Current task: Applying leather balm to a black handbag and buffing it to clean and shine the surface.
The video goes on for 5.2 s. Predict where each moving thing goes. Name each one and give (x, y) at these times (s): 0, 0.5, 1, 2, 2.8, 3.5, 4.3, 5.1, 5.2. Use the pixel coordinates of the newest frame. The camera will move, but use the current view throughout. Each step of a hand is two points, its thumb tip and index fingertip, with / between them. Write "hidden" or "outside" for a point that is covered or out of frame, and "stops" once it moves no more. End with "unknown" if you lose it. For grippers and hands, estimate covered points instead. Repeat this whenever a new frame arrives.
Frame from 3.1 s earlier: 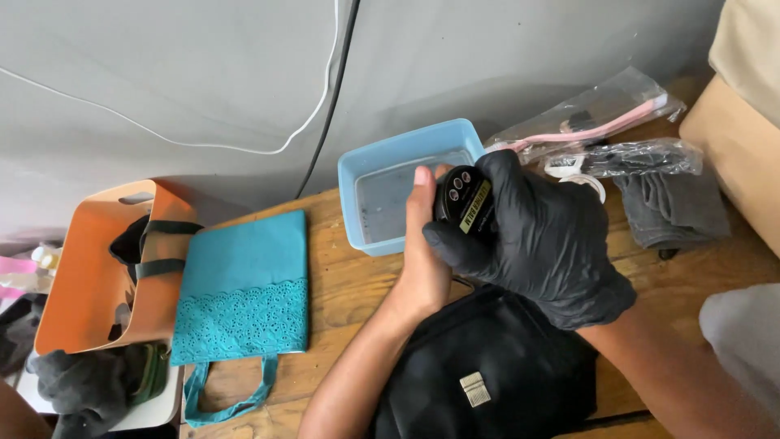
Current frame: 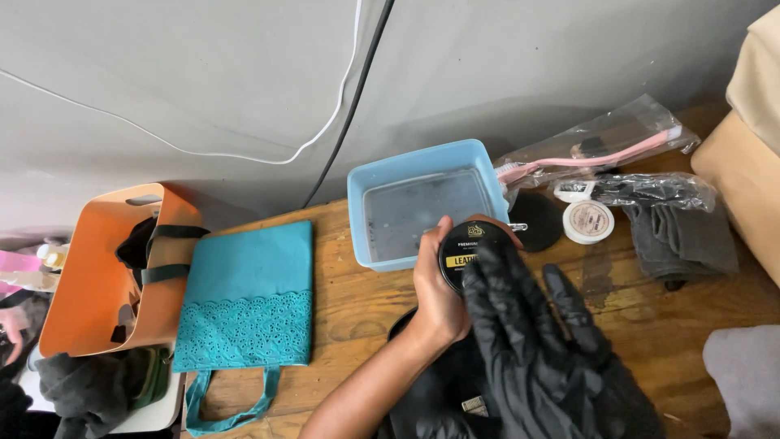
leather balm jar: (475, 260) hidden hidden (464, 227) (460, 224) (469, 233) stops
black leather balm lid: (473, 256) (470, 263) (481, 246) (462, 225) (454, 222) (463, 230) stops
left hand: (452, 198)/(482, 232) (459, 226)/(486, 245) (448, 216)/(452, 241) (428, 188)/(452, 204) (427, 183)/(448, 209) (441, 182)/(471, 215) (441, 177)/(469, 208) (431, 188)/(494, 212) (428, 190)/(485, 210)

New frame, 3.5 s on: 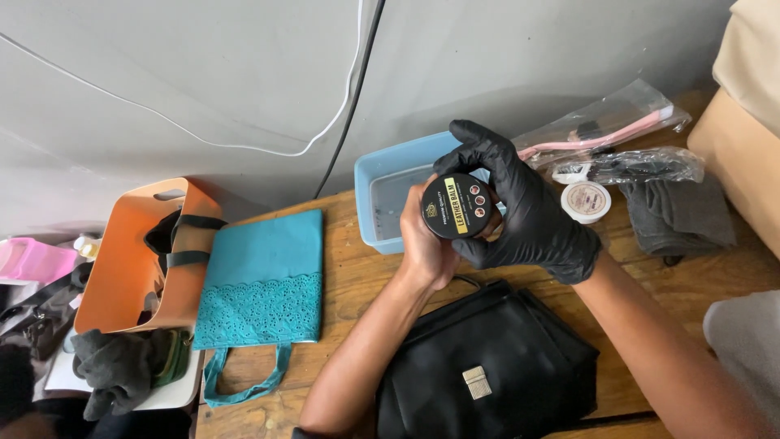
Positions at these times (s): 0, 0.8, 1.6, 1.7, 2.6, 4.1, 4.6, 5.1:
leather balm jar: (463, 211) (461, 211) (461, 212) (459, 212) (460, 212) (515, 292) (526, 303) (523, 300)
black leather balm lid: (456, 206) (456, 208) (454, 209) (452, 208) (454, 209) (510, 287) (527, 300) (621, 210)
left hand: (436, 164)/(465, 195) (438, 161)/(464, 190) (428, 171)/(487, 192) (425, 173)/(479, 191) (429, 173)/(475, 202) (481, 248)/(532, 268) (493, 260)/(539, 277) (498, 257)/(559, 287)
right hand: (447, 268)/(444, 142) (422, 248)/(435, 150) (449, 267)/(444, 150) (447, 268)/(442, 153) (439, 243)/(448, 131) (572, 315)/(555, 175) unknown

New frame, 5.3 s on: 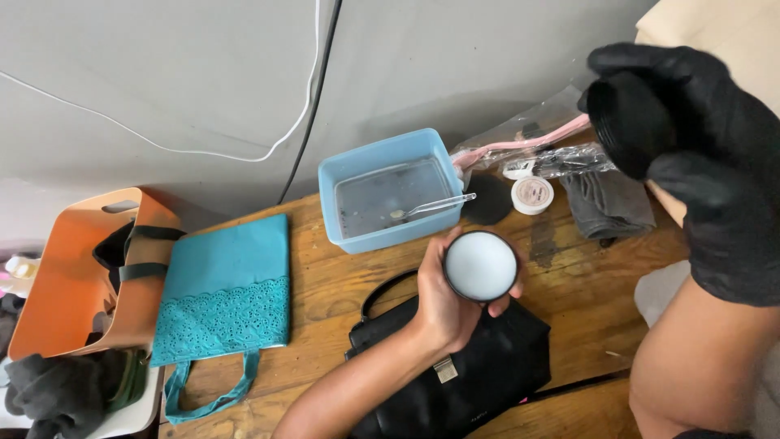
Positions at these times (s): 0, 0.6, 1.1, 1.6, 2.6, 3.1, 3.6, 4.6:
leather balm jar: (480, 266) (485, 283) (490, 300) (488, 286) (416, 296) (404, 299) (402, 302) (395, 302)
black leather balm lid: (630, 124) (591, 224) (573, 265) (580, 268) (577, 259) stops
round black applicator sponge: (486, 199) (486, 199) (486, 199) (486, 199) (486, 199) (484, 204) (568, 217) (490, 356)
left hand: (461, 230)/(511, 256) (466, 247)/(526, 279) (463, 253)/(531, 294) (459, 244)/(529, 271) (402, 269)/(444, 285) (390, 273)/(433, 287) (388, 273)/(429, 290) (375, 277)/(416, 288)
right hand: (647, 157)/(608, 61) (565, 237)/(581, 241) (569, 286)/(577, 261) (561, 282)/(570, 253) (529, 217)/(537, 194) (458, 214)/(478, 186) (572, 224)/(538, 191) (505, 376)/(475, 363)

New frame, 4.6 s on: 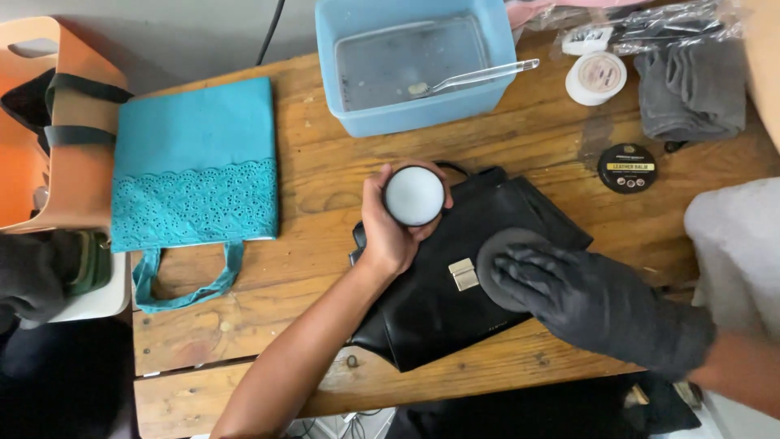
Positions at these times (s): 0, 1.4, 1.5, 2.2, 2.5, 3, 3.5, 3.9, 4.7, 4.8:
leather balm jar: (413, 196) (429, 191) (463, 174) (495, 175) (493, 172) (511, 181) (501, 180) (505, 175) (498, 153) (508, 150)
round black applicator sponge: (509, 266) (564, 147) (572, 140) (573, 174) (575, 194) (536, 197) (528, 190) (538, 186) (611, 158) (639, 152)
left hand: (391, 163)/(442, 181) (407, 157)/(466, 176) (441, 130)/(509, 162) (495, 120)/(531, 157) (471, 130)/(518, 150) (501, 142)/(530, 177) (486, 143)/(523, 152) (484, 136)/(520, 153) (477, 130)/(494, 130) (496, 139)/(501, 122)
right hand: (530, 288)/(497, 273) (601, 144)/(584, 106) (607, 139)/(560, 113) (600, 144)/(582, 123) (567, 208)/(578, 174) (532, 215)/(525, 176) (528, 206)/(541, 157) (541, 198)/(542, 166) (635, 138)/(608, 126) (670, 119)/(628, 120)

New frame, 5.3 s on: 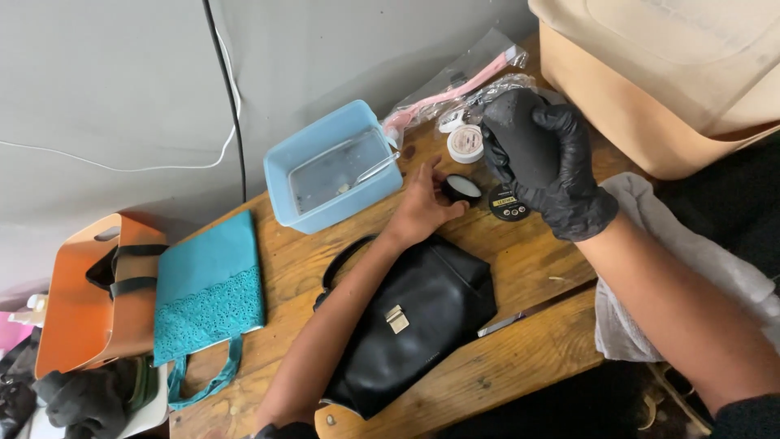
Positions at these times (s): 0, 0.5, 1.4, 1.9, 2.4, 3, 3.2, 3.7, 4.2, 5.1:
leather balm jar: (461, 190) (451, 204) stops
round black applicator sponge: (522, 137) (487, 160) (420, 270) (412, 275) (405, 285) (399, 251) (415, 293) (431, 279) (384, 252) (452, 320)
left hand: (468, 211)/(440, 158) (379, 252)/(376, 239) (348, 260)/(345, 252) (363, 275)/(358, 278) (363, 275)/(347, 286) (362, 276)/(347, 285) (363, 277)/(347, 286) (360, 277)/(351, 279) (358, 273)/(350, 278) (370, 278)/(358, 294)
right hand: (538, 114)/(500, 115) (492, 153)/(483, 126) (450, 299)/(422, 277) (431, 298)/(414, 290) (417, 305)/(400, 297) (412, 269)/(389, 257) (430, 310)/(406, 300) (447, 307)/(424, 289) (391, 273)/(381, 260) (454, 328)/(439, 311)

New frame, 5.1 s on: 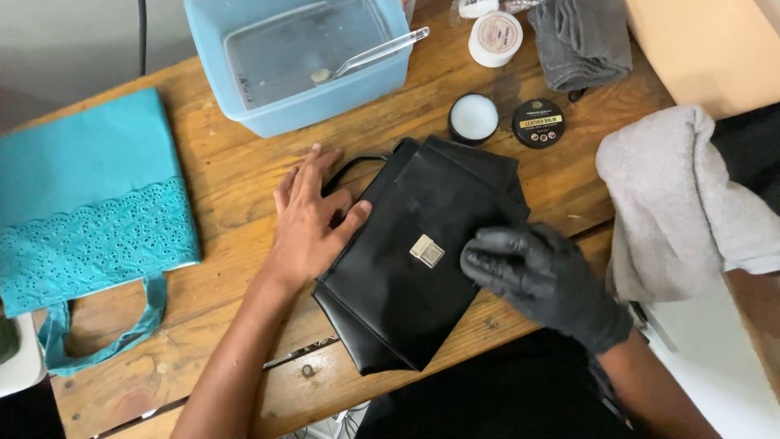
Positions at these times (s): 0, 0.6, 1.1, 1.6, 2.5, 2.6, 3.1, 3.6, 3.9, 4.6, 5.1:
round black applicator sponge: (475, 260) (386, 206) (363, 250) (351, 275) (371, 229) (406, 178) (362, 259) (373, 291) (447, 183) (417, 225) (357, 274)
left hand: (368, 203)/(344, 223) (361, 197)/(353, 215) (346, 187)/(355, 214) (337, 185)/(354, 217) (338, 176)/(330, 213) (336, 175)/(330, 213) (339, 175)/(331, 209) (333, 176)/(332, 207) (332, 176)/(337, 204) (334, 176)/(329, 209) (332, 175)/(330, 209)
right hand: (476, 268)/(461, 249) (383, 228)/(373, 203) (379, 247)/(366, 223) (368, 268)/(347, 251) (380, 246)/(369, 222) (409, 197)/(397, 172) (374, 275)/(360, 257) (375, 309)/(366, 281) (437, 196)/(444, 184) (416, 235)/(404, 204) (364, 294)/(346, 271)

